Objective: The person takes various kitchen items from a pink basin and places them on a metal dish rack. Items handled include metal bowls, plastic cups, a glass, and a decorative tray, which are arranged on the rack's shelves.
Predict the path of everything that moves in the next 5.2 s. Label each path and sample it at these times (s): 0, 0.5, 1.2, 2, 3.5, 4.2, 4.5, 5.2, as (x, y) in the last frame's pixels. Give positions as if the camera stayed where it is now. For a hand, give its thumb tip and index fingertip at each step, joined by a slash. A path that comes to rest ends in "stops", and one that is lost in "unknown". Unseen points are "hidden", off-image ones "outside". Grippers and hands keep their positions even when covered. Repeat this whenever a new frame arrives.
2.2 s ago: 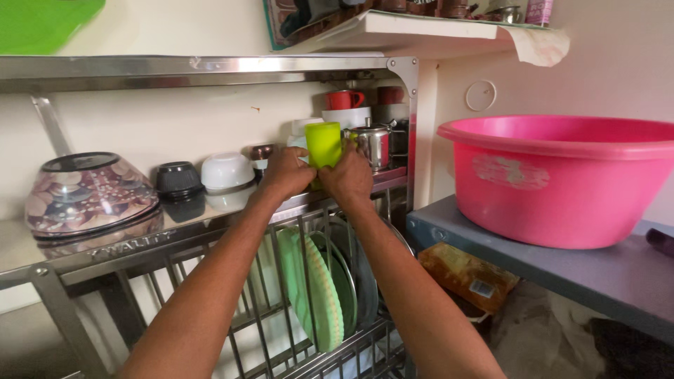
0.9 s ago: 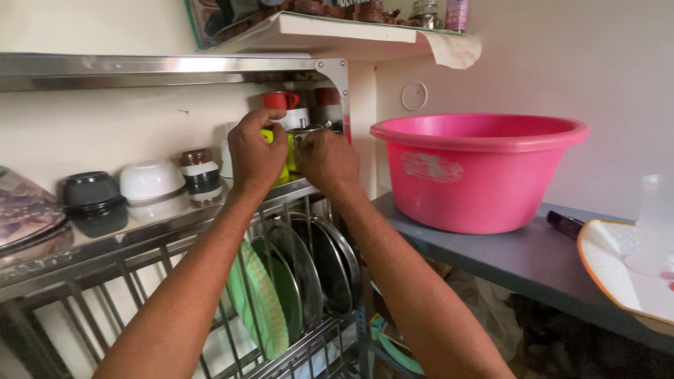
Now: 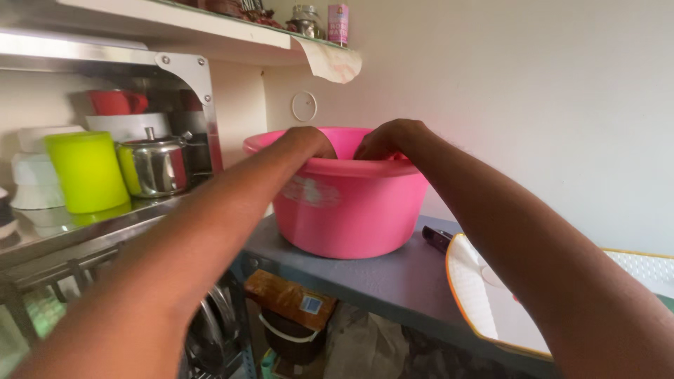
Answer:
yellow mug with red interior: hidden hidden (337, 143) (324, 72) outside outside outside outside
aluminium pot: hidden hidden hidden (361, 121) (38, 171) outside outside outside
left hand: (330, 171)/(329, 174) (337, 171)/(340, 176) (324, 134)/(330, 134) (302, 70)/(296, 58) outside outside outside outside
right hand: (366, 159)/(366, 164) (374, 153)/(374, 157) (367, 148)/(368, 153) (382, 93)/(374, 90) (125, 146)/(119, 129) (34, 196)/(30, 184) (12, 201)/(11, 187) outside

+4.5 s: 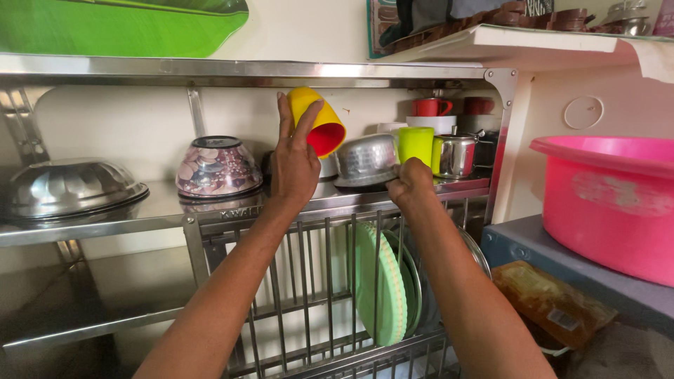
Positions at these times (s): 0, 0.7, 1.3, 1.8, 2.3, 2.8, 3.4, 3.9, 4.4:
yellow mug with red interior: (318, 122) (323, 126) (350, 110) (369, 108) (371, 115) (374, 112) (435, 117) (438, 110) (435, 110)
left hand: (305, 149)/(317, 101) (310, 156)/(327, 111) (337, 135)/(353, 94) (364, 154)/(343, 86) (373, 155)/(354, 107) (364, 155)/(363, 119) (382, 162)/(372, 117) (409, 109)/(408, 113) (414, 84)/(404, 93)
right hand: (401, 164)/(399, 156) (385, 171)/(392, 168) (378, 112)/(378, 120) (374, 108)/(367, 116) (366, 140)/(390, 101) (362, 144)/(403, 109) (411, 146)/(463, 118) (409, 137)/(461, 110) (408, 137)/(458, 108)

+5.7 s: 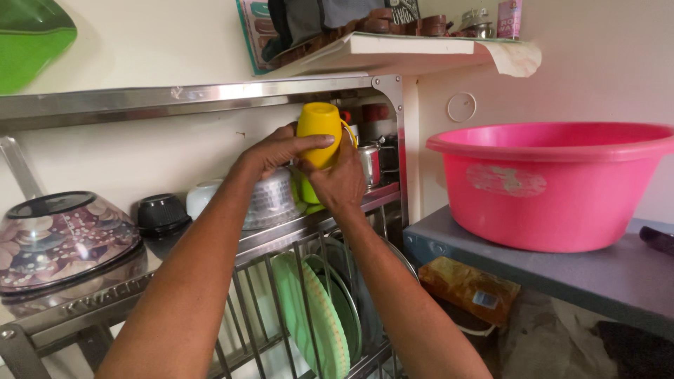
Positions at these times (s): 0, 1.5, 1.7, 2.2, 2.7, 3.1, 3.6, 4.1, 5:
yellow mug with red interior: (319, 134) (316, 160) stops
pink plastic basin: (550, 184) (550, 184) (550, 184) (550, 184) (531, 177) (544, 169) (527, 159) (526, 171) (504, 191)
cream plastic spoon: hidden hidden hidden hidden hidden (489, 147) (466, 164) hidden hidden
left hand: (327, 144)/(326, 135) (440, 133)/(452, 122) (501, 129)/(510, 124) (504, 167)/(500, 172) (510, 179)/(501, 182) (521, 189)/(512, 183) (500, 214)/(491, 206) (511, 202)/(524, 197) (558, 125)/(508, 84)
right hand: (300, 163)/(341, 125) (445, 156)/(446, 156) (531, 120)/(526, 123) (563, 172)/(564, 176) (550, 184)/(567, 187) (551, 194)/(579, 197) (573, 229)/(552, 211) (589, 198)/(588, 197) (561, 87)/(551, 103)

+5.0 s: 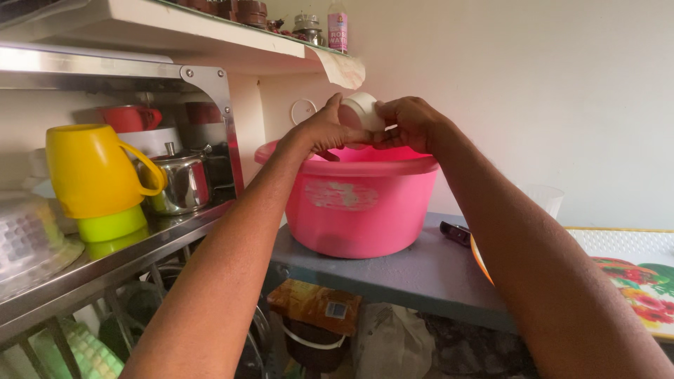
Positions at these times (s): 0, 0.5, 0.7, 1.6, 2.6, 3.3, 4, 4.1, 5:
small white bowl: (360, 114) (307, 81) (273, 85) outside outside outside outside outside outside
left hand: (376, 141)/(335, 94) (333, 104)/(295, 56) (302, 111)/(261, 60) outside outside outside outside outside outside
right hand: (378, 103)/(372, 117) (329, 77)/(317, 96) (294, 78)/(284, 96) outside outside outside outside outside outside

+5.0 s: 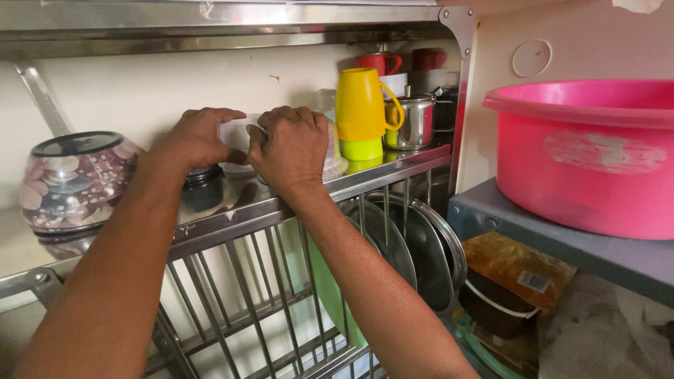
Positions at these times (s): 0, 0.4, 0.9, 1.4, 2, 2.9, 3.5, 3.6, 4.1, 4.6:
pink plastic basin: (590, 156) (590, 156) (590, 156) (590, 156) (590, 156) outside outside outside outside outside
small rounded steel bowl: hidden hidden hidden hidden hidden (628, 132) (616, 141) (622, 147) (615, 161) (608, 161)
left hand: (247, 167)/(242, 116) (256, 145)/(238, 111) (251, 102)/(249, 84) (331, 112)/(338, 89) (616, 67)/(583, 88) (600, 142)/(591, 143) (575, 156)/(565, 154) (576, 161)/(567, 158) (578, 170)/(573, 163) (578, 166)/(568, 157)
right hand: (255, 131)/(263, 128) (257, 116)/(266, 116) (281, 97)/(283, 95) (343, 112)/(343, 105) (665, 80)/outside outside outside outside outside outside

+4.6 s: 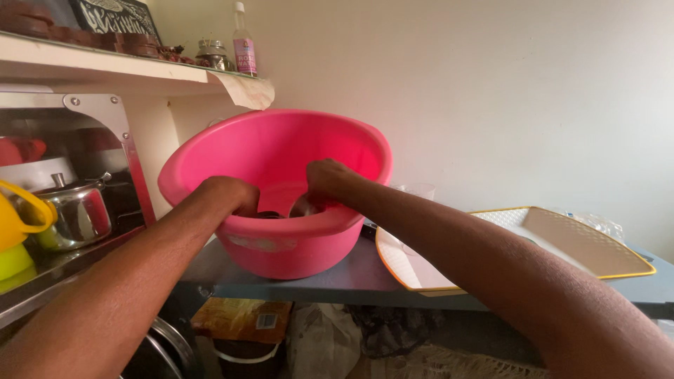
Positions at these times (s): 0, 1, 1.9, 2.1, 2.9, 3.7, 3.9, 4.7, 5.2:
pink plastic basin: (281, 193) (284, 215) stops
small rounded steel bowl: (268, 216) (280, 140) (294, 113) (295, 115) outside hidden hidden hidden hidden
small shallow steel bowl: (304, 207) (311, 144) (307, 134) (304, 137) outside hidden hidden hidden hidden
cream plastic spoon: hidden hidden (269, 128) (269, 128) outside hidden hidden hidden hidden
left hand: (247, 225)/(242, 218) (279, 161)/(268, 164) (280, 142)/(269, 133) (277, 145)/(268, 134) outside unknown
right hand: (314, 208)/(322, 199) (320, 136)/(330, 132) (318, 107)/(309, 115) (314, 80)/(295, 109) outside unknown

